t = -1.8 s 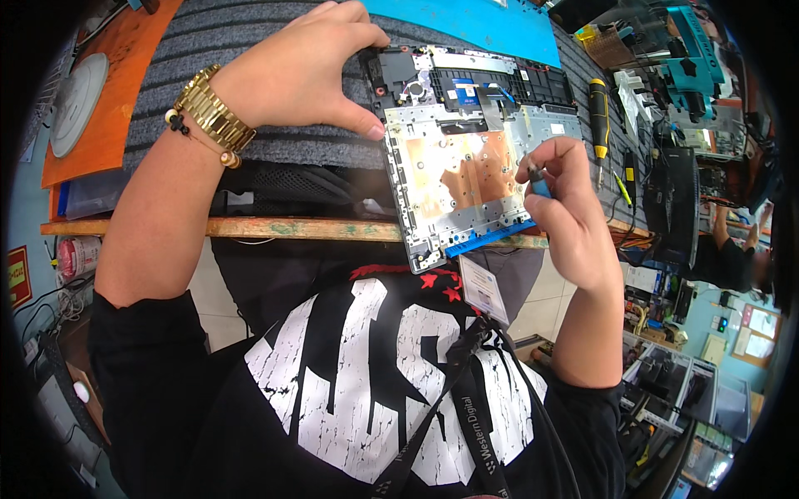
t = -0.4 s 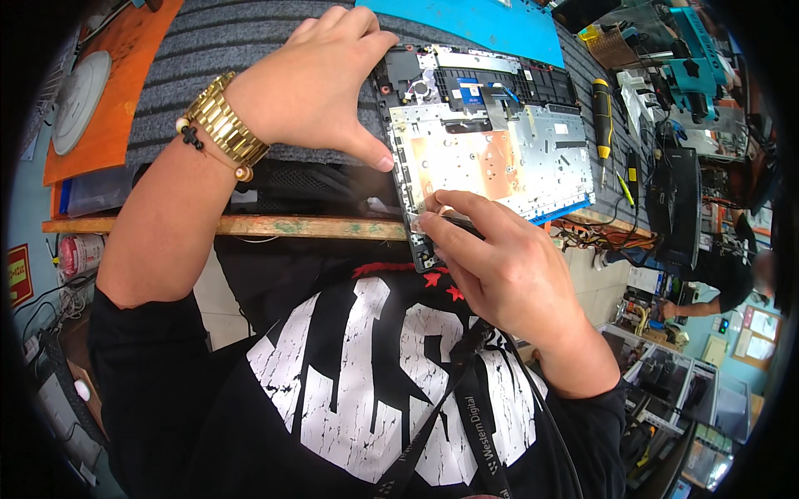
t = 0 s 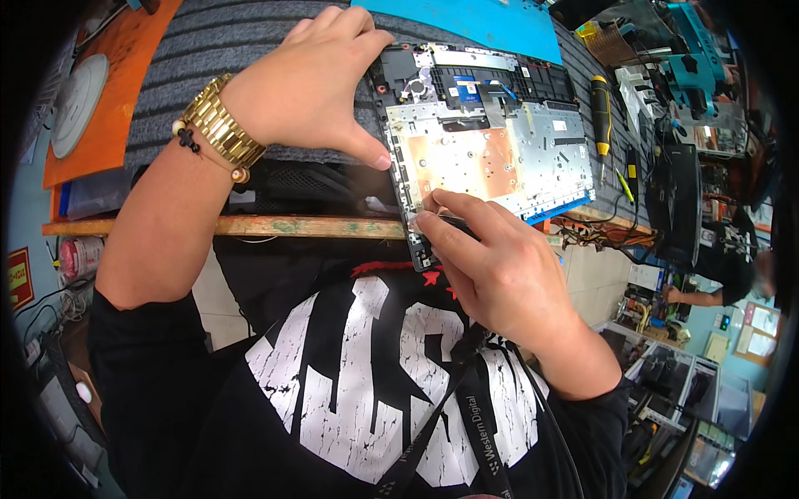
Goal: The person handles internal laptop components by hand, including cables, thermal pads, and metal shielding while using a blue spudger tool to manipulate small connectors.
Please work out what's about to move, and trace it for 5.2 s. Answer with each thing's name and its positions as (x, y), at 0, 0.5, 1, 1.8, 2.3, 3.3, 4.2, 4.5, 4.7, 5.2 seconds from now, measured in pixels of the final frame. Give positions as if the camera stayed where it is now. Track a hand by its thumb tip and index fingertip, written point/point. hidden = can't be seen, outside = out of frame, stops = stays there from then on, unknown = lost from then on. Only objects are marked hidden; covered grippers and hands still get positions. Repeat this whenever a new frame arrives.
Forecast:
blue and black spudger blade tool: (462, 226) (460, 226) (453, 225) (456, 225) (447, 225) (449, 239) (552, 162) (508, 218) (476, 219) (470, 228)
right hand: (451, 253)/(423, 221) (448, 248)/(421, 218) (441, 249)/(419, 212) (442, 251)/(422, 218) (434, 247)/(416, 208) (440, 236)/(410, 208) (518, 168)/(522, 163) (489, 229)/(483, 199) (457, 248)/(433, 220) (447, 253)/(424, 224)

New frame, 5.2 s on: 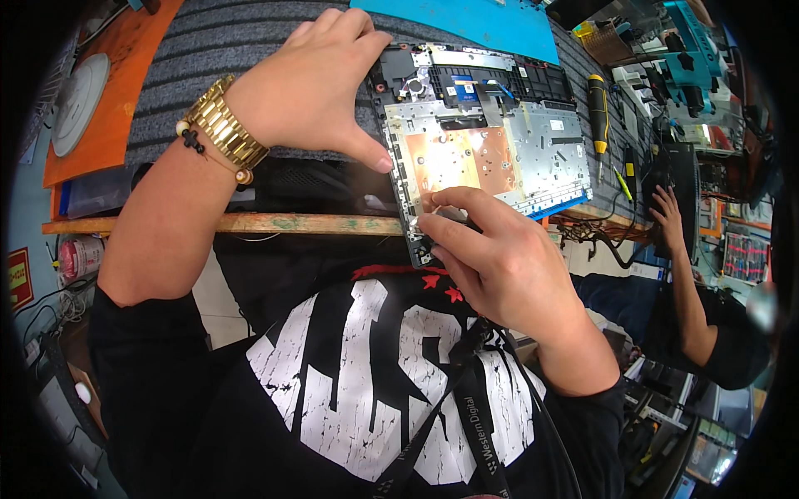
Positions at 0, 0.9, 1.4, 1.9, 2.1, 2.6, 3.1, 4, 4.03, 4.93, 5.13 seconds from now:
blue and black spudger blade tool: (471, 226) (458, 222) (454, 222) (465, 232) (513, 203) (535, 175) (539, 181) (472, 224) (472, 224) (451, 224) (449, 223)
right hand: (449, 251)/(426, 223) (436, 245)/(419, 219) (435, 252)/(418, 222) (459, 232)/(433, 200) (495, 203)/(483, 173) (503, 177)/(508, 166) (509, 171)/(519, 153) (449, 244)/(429, 215) (448, 244)/(429, 215) (440, 246)/(422, 209) (437, 244)/(422, 207)

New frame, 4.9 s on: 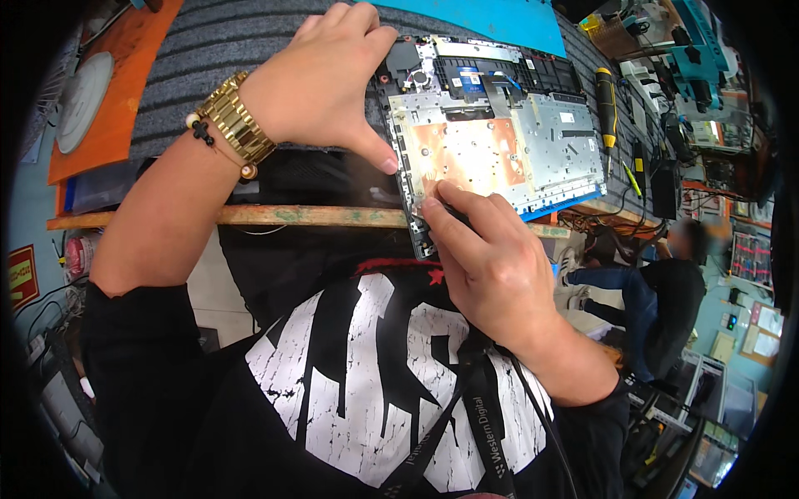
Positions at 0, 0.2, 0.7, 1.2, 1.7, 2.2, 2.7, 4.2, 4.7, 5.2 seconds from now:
laptop top case with metal keyboard plate: (489, 138) (488, 139) (490, 139) (491, 139) (490, 139) (489, 140) (487, 140) (483, 127) (473, 120) (469, 87)
blue and black spudger blade tool: (459, 218) (458, 217) (460, 210) (461, 224) (519, 184) (546, 169) (542, 191) hidden (629, 174) (629, 174)
left hand: (374, 160)/(394, 34) (375, 157)/(394, 32) (374, 156)/(394, 32) (376, 154)/(397, 31) (374, 155)/(393, 31) (372, 152)/(393, 31) (372, 152)/(392, 30) (340, 153)/(332, 147) (351, 120)/(352, 97) (329, 46)/(345, 27)
right hand: (448, 242)/(429, 203) (445, 239)/(429, 200) (442, 244)/(429, 209) (454, 220)/(432, 183) (515, 193)/(501, 165) (510, 166)/(517, 168) (524, 193)/(532, 161) (600, 150)/(606, 137) (570, 138)/(575, 130) (565, 113)/(562, 124)

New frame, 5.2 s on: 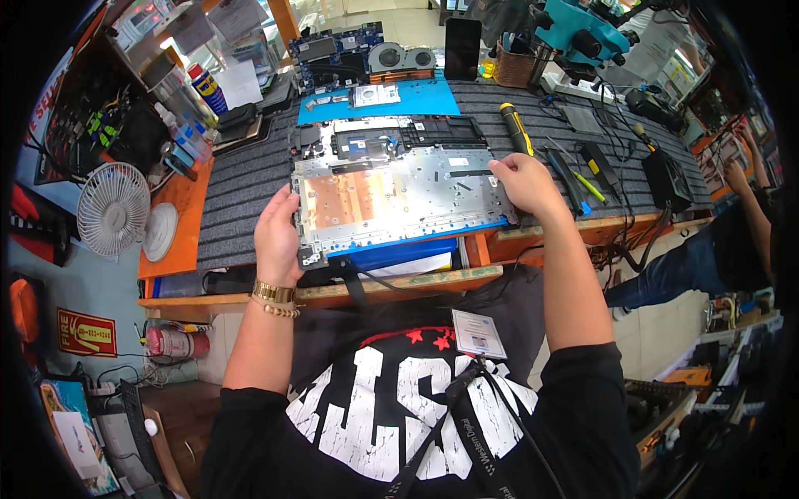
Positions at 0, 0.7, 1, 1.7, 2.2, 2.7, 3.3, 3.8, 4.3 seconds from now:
laptop top case with metal keyboard plate: (397, 185) (384, 93) (376, 81) (369, 79) (366, 74) (367, 71) (367, 77) (368, 83) (369, 84)
left hand: (290, 195)/(301, 178) (285, 98)/(291, 97) (291, 82)/(299, 89) (277, 90)/(285, 89) (273, 94)/(288, 93) (303, 98)/(292, 91) (298, 107)/(294, 97) (295, 111)/(298, 106) (293, 113)/(298, 106)
right hand: (489, 163)/(502, 172) (464, 80)/(483, 85) (454, 66)/(469, 67) (449, 72)/(464, 60) (446, 73)/(464, 61) (437, 76)/(461, 64) (440, 76)/(455, 63) stops

